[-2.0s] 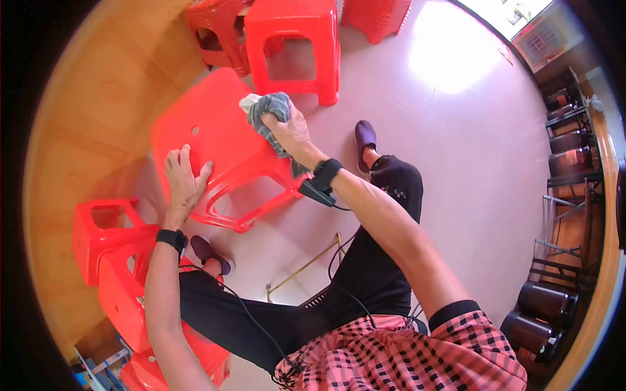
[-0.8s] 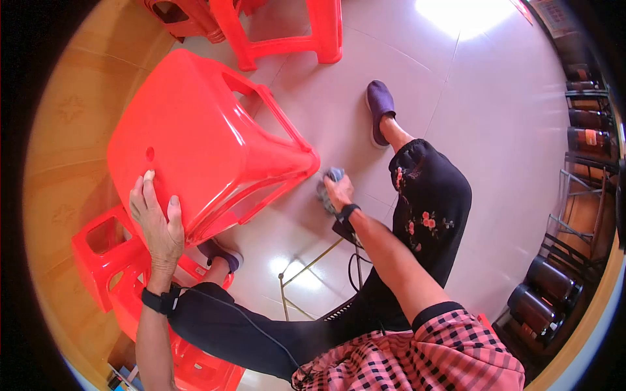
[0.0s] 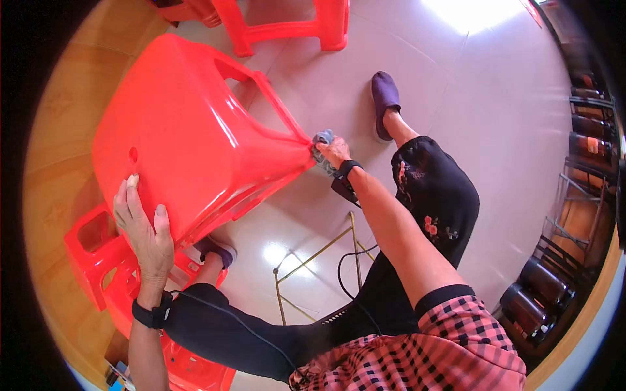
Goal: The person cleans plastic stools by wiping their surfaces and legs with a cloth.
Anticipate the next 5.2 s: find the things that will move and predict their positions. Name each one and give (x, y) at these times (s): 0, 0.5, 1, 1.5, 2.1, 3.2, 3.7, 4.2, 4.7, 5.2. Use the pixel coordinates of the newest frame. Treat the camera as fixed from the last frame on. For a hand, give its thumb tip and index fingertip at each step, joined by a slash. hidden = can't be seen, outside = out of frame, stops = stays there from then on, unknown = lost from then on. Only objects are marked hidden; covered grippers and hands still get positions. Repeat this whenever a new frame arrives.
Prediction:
red plastic stool: (188, 142) (180, 147) (165, 173) (167, 167) (172, 159) (158, 193) (158, 181) (157, 188) (160, 178) (162, 175)
gray striped cloth: (324, 149) (317, 160) (297, 153) (335, 175) (303, 186) (220, 239) (199, 259) (226, 218) (204, 250) (251, 232)
left hand: (158, 205)/(134, 174) (158, 201)/(133, 171) (159, 196)/(130, 174) (159, 194)/(131, 173) (160, 197)/(131, 173) (154, 200)/(135, 178) (150, 196)/(135, 174) (157, 194)/(134, 172) (173, 194)/(134, 168) (182, 201)/(133, 167)
right hand: (317, 143)/(328, 143) (315, 140)/(312, 147) (291, 121)/(279, 133) (326, 156)/(322, 163) (306, 166)/(300, 171) (207, 245)/(208, 229) (188, 259)/(182, 240) (207, 220)/(215, 205) (200, 265)/(189, 241) (247, 235)/(241, 219)

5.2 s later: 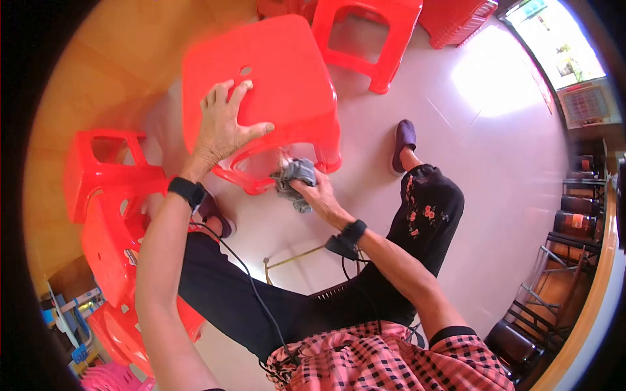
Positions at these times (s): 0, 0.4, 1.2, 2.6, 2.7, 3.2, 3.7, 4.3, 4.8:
red plastic stool: (266, 98) (264, 86) (264, 83) (265, 146) (263, 145) (268, 128) (268, 134) (272, 129) (275, 126)
gray striped cloth: (294, 180) (332, 143) (329, 126) (323, 112) (327, 129) (320, 131) (319, 179) (326, 135) (319, 144)
left hand: (267, 123)/(247, 80) (263, 107)/(250, 75) (216, 54)/(205, 34) (270, 138)/(265, 100) (269, 143)/(265, 104) stops
right hand: (292, 179)/(290, 168) (341, 122)/(334, 122) (344, 100)/(334, 103) (332, 100)/(322, 100) (338, 111)/(330, 111) (311, 127)/(325, 114) (315, 184)/(325, 165) (327, 131)/(331, 121) (318, 139)/(322, 146)

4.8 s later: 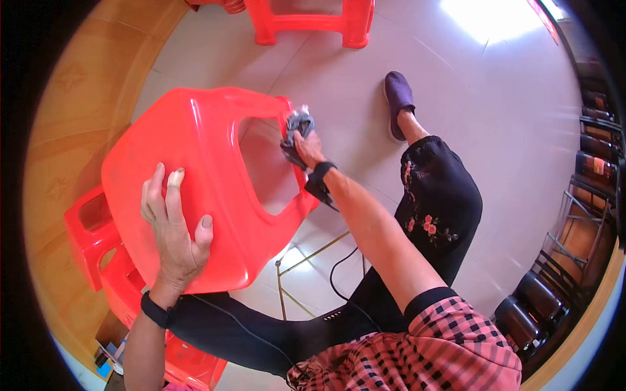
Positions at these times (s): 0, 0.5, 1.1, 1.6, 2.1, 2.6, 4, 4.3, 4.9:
red plastic stool: (203, 186) (207, 198) (188, 205) (184, 224) (194, 224) (192, 224) (190, 207) (176, 208) (161, 204)
gray striped cloth: (296, 133) (334, 181) (318, 199) (294, 222) (283, 230) (334, 217) (310, 230) (306, 217) (232, 224)
left hand: (205, 215)/(176, 169) (201, 212)/(176, 166) (198, 207)/(174, 166) (195, 199)/(169, 164) (195, 198)/(170, 163) (193, 201)/(169, 166) (196, 206)/(173, 165) (187, 193)/(165, 154) (183, 166)/(160, 133)
right hand: (292, 129)/(301, 132) (332, 185)/(345, 182) (315, 190)/(311, 195) (288, 214)/(273, 211) (282, 232)/(271, 216) (326, 210)/(335, 205) (305, 218)/(310, 220) (304, 202)/(309, 208) (226, 241)/(227, 207)

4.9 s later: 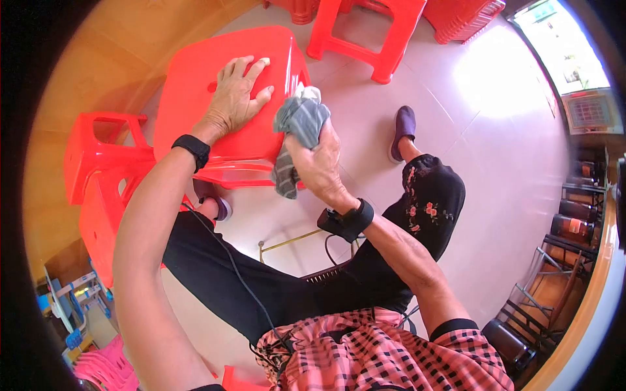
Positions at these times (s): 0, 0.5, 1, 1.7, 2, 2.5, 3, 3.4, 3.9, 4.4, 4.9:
red plastic stool: (233, 103) (229, 106) (239, 88) (243, 114) (235, 133) (251, 103) (254, 98) (259, 100) (261, 101) (269, 92) (272, 85)
gray striped cloth: (298, 125) (287, 187) (301, 147) (337, 96) (328, 89) (275, 172) (264, 174) (278, 91) (313, 77) (317, 99) (326, 98)
left hand: (267, 86)/(265, 56) (265, 86)/(263, 59) (178, 102)/(160, 99) (196, 151)/(207, 147) (209, 178)/(220, 169) (219, 140)/(233, 141) (226, 171)/(231, 177) (247, 113)/(243, 90) (248, 116)/(238, 89) (247, 120)/(238, 89) (254, 121)/(240, 88)
right hand: (288, 135)/(300, 114) (293, 192)/(288, 180) (294, 153)/(299, 138) (330, 101)/(338, 86) (311, 110)/(329, 89) (265, 198)/(270, 164) (271, 185)/(277, 168) (284, 98)/(306, 83) (304, 87)/(316, 71) (307, 104)/(318, 92) (323, 110)/(332, 103)

